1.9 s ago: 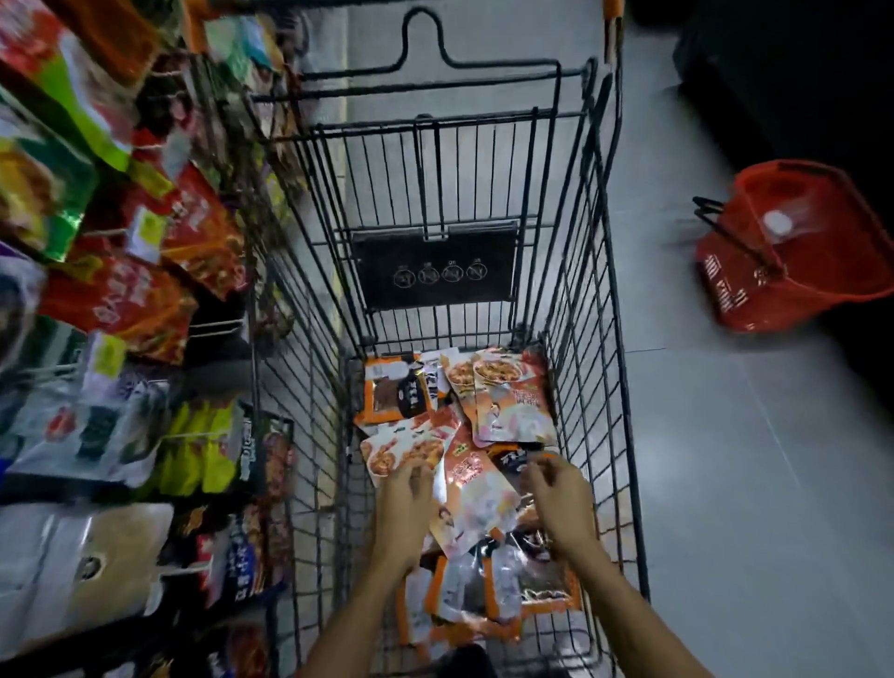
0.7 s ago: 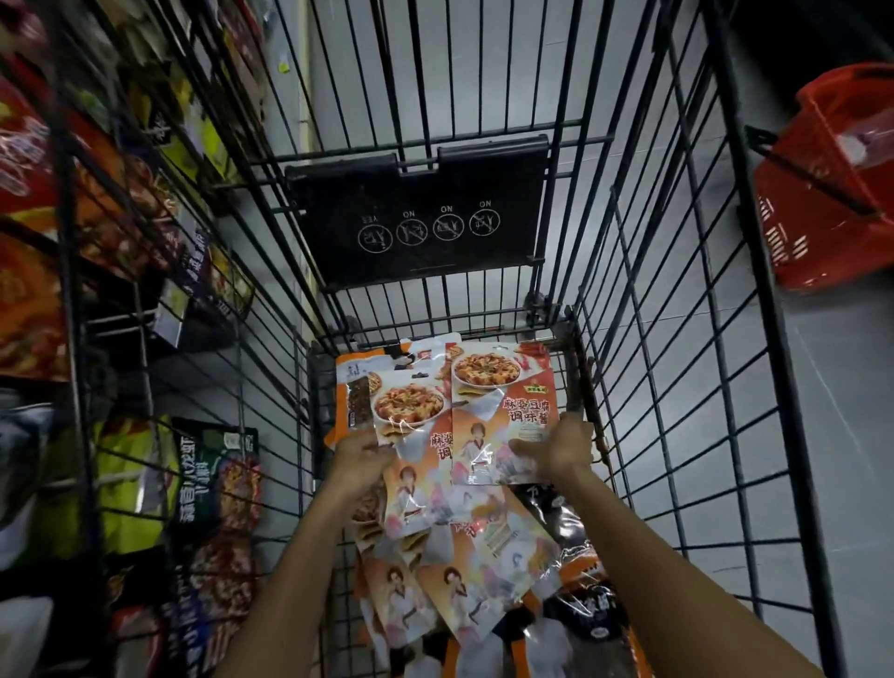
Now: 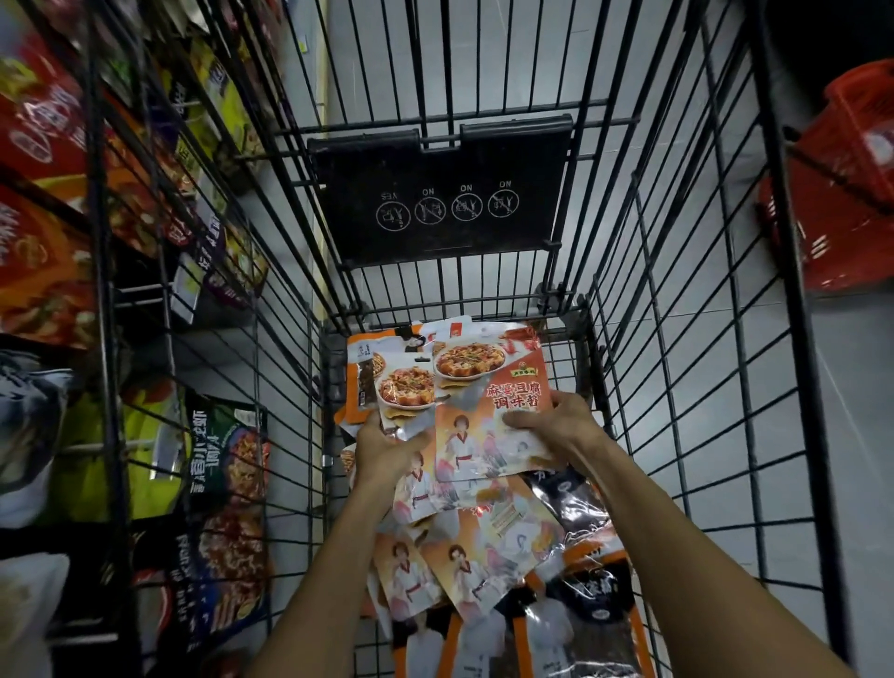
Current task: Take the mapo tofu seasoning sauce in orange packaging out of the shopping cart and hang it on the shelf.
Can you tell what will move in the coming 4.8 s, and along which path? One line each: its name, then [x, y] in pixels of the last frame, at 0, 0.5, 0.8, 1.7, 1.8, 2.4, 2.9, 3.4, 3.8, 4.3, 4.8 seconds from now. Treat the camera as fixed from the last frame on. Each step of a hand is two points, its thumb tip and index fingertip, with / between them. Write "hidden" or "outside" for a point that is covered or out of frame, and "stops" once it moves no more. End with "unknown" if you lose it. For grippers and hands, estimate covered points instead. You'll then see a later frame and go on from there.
orange mapo tofu sauce packet: [490, 405] [508, 435] [527, 549] hidden hidden hidden hidden hidden hidden hidden hidden
orange mapo tofu sauce packet: [415, 436] [398, 448] [337, 524] hidden hidden hidden hidden hidden hidden hidden hidden
left hand: [432, 432]/[399, 408] [406, 446]/[368, 442] [345, 501]/[314, 503] unknown
right hand: [504, 421]/[520, 408] [517, 445]/[528, 436] [533, 547]/[535, 511] unknown

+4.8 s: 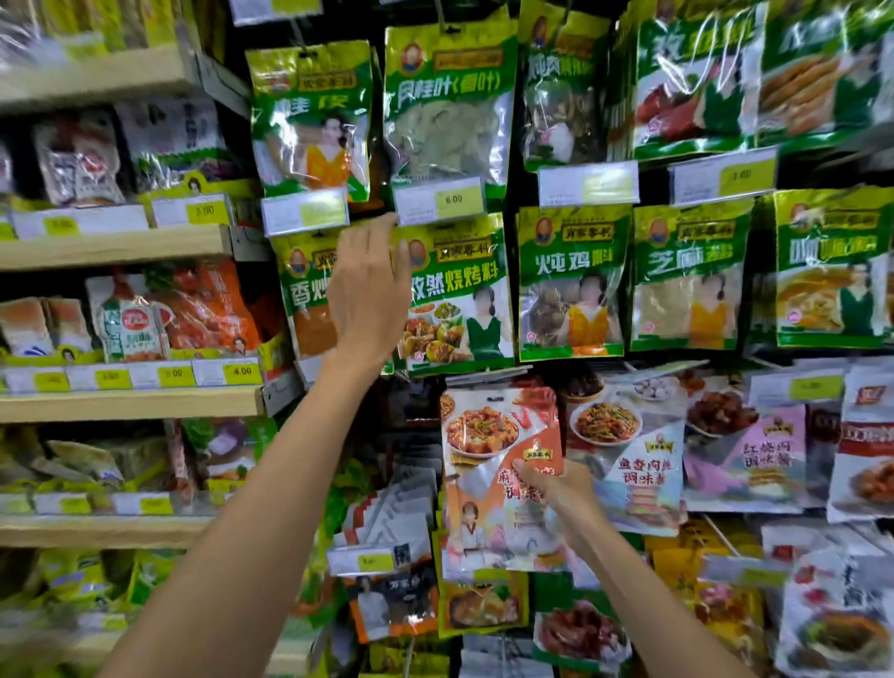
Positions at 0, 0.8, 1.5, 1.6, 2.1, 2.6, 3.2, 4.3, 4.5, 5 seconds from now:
orange mapo tofu sauce packet: [503, 477] [501, 461] [480, 454] stops
left hand: [398, 238]/[390, 214] [437, 218]/[429, 176] [618, 391]/[615, 379] [690, 463]/[689, 461] outside outside outside outside outside outside
right hand: [512, 462]/[518, 470] [514, 445]/[522, 454] [721, 534]/[706, 532] [830, 602]/[807, 612] outside unknown

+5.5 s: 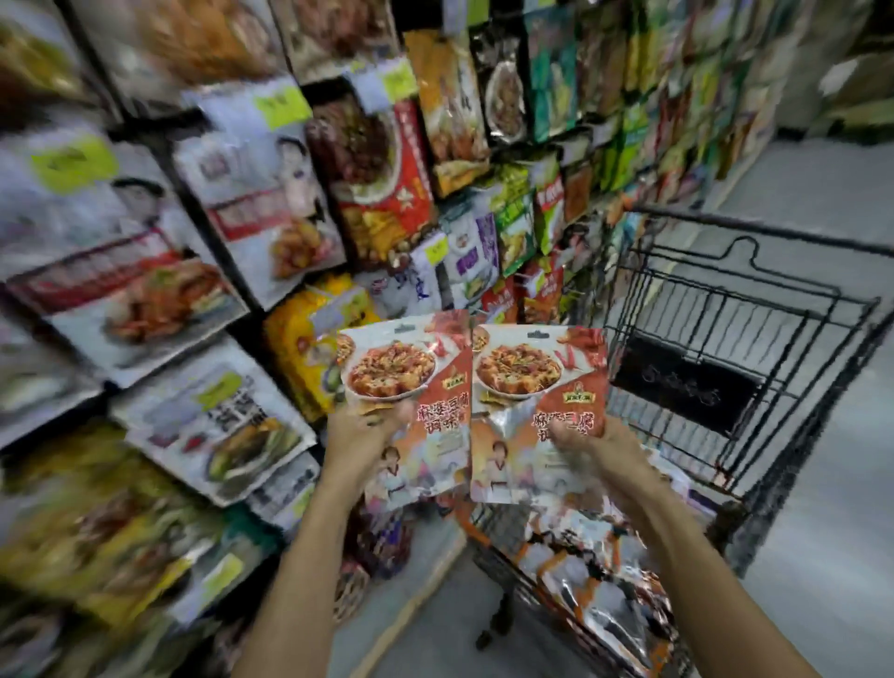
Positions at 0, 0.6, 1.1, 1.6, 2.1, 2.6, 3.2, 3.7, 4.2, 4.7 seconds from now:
orange mapo tofu sauce packet: [538, 415] outside outside outside outside hidden hidden hidden hidden hidden
orange mapo tofu sauce packet: [408, 410] outside hidden hidden hidden hidden hidden hidden hidden hidden
left hand: [414, 403]/[403, 404] outside unknown
right hand: [547, 422]/[554, 423] outside outside outside outside unknown

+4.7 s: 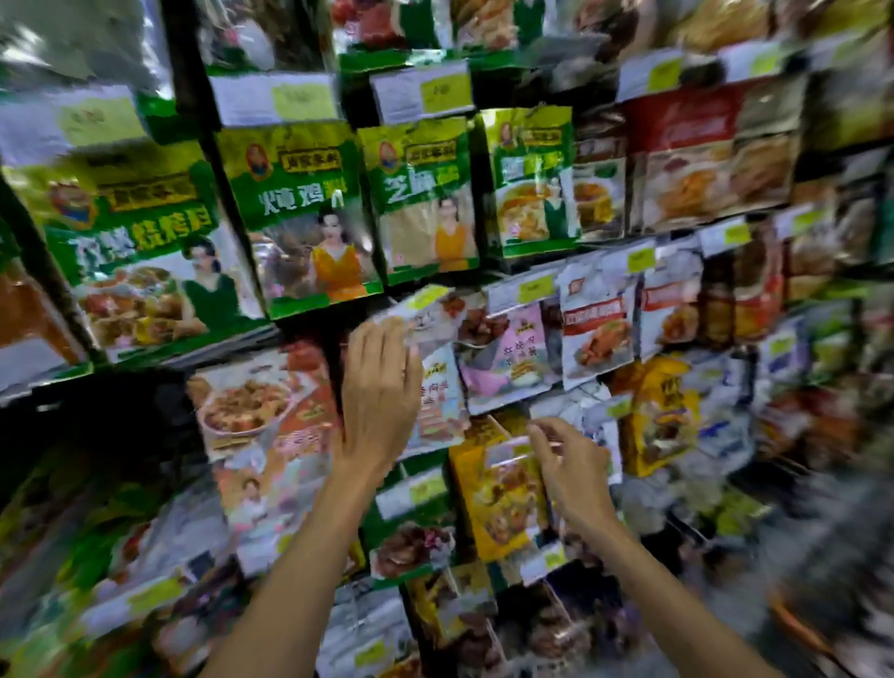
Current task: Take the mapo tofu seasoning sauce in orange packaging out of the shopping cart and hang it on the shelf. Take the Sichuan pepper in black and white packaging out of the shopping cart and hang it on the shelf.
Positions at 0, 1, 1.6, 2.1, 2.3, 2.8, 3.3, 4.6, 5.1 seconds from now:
black and white Sichuan pepper packet: hidden outside outside outside outside outside outside [384, 500] [28, 658]
black and white Sichuan pepper packet: hidden outside outside outside outside outside outside [517, 447] [266, 543]
left hand: [403, 343]/[398, 328] outside outside outside outside outside outside [385, 512]/[326, 493] [37, 675]/[19, 665]
right hand: [531, 427]/[525, 423] outside outside outside outside outside outside [534, 461]/[538, 452] [269, 558]/[280, 543]

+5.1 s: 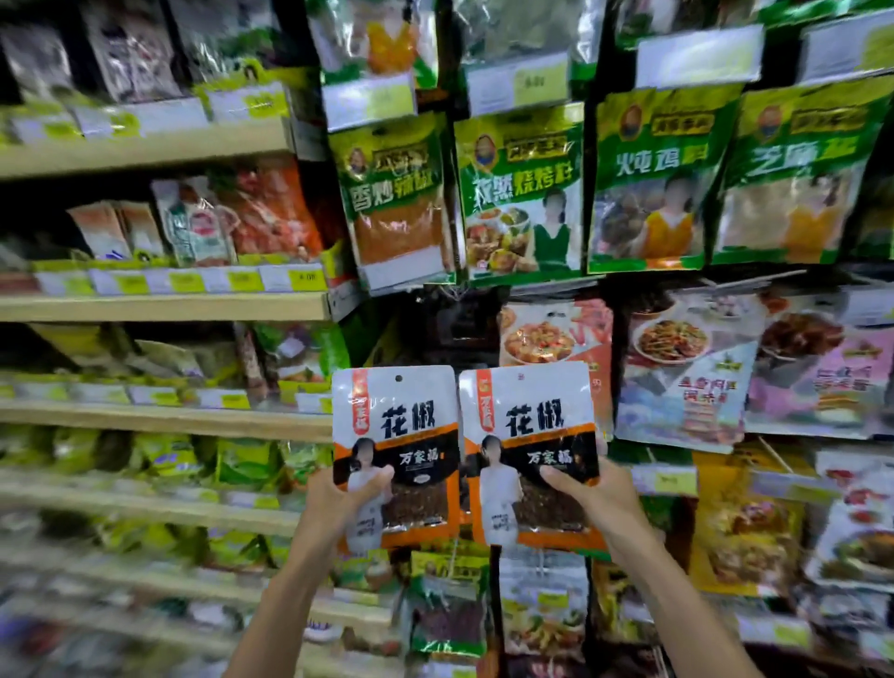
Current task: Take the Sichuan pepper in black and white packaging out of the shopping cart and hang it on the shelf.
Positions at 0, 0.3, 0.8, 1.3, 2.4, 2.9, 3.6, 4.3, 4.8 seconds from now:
black and white Sichuan pepper packet: [397, 456] [341, 420] [324, 390] [327, 383] [404, 378] [417, 363] [436, 340] [444, 335] [444, 335]
black and white Sichuan pepper packet: [532, 456] [464, 395] [434, 365] [433, 361] hidden hidden hidden hidden hidden
left hand: [395, 469]/[376, 459] [342, 439]/[328, 443] [325, 405]/[313, 395] [330, 399]/[321, 394] [297, 301]/[295, 283] [303, 306]/[299, 286] [299, 306]/[298, 289] [637, 572]/[650, 593] outside
right hand: [538, 467]/[547, 460] [470, 405]/[476, 400] [437, 363]/[460, 355] [433, 362]/[445, 356] [431, 372]/[435, 366] [443, 354]/[450, 350] [457, 336]/[477, 341] outside outside

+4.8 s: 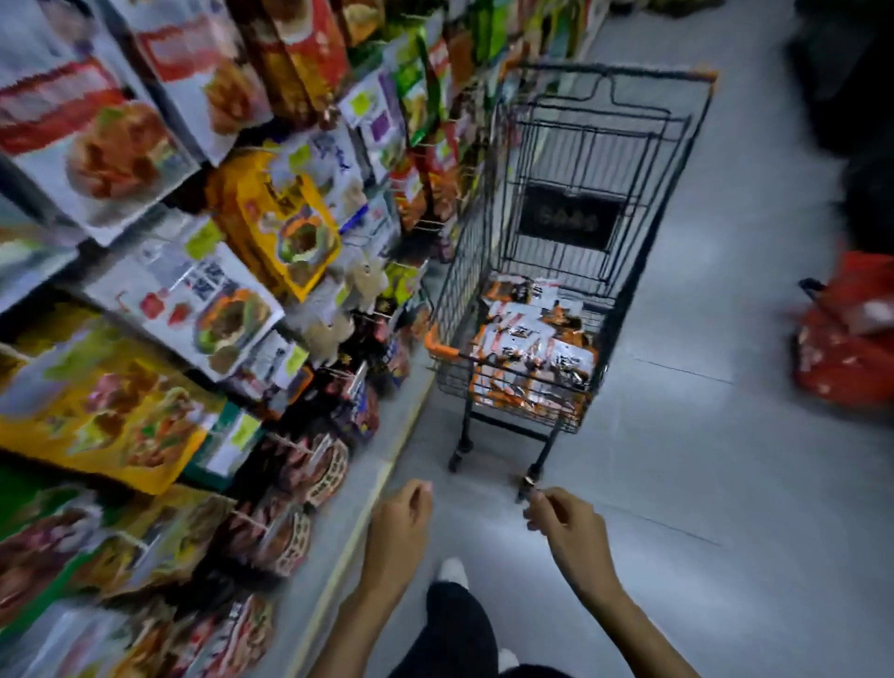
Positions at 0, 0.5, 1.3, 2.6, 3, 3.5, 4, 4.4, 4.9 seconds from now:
black and white Sichuan pepper packet: [520, 366] [520, 366] [507, 355] [489, 281] [388, 227] outside hidden hidden hidden
black and white Sichuan pepper packet: [566, 375] [566, 375] [559, 376] [552, 315] [488, 248] [216, 340] outside hidden hidden
left hand: [424, 490]/[431, 509] [487, 321]/[491, 328] [519, 364]/[513, 356] [487, 290]/[475, 287] [389, 237]/[361, 252] outside unknown
right hand: [534, 497]/[524, 511] [574, 357]/[566, 356] [560, 382]/[575, 384] [566, 317]/[560, 315] [509, 241]/[501, 250] [249, 321]/[247, 334] outside unknown

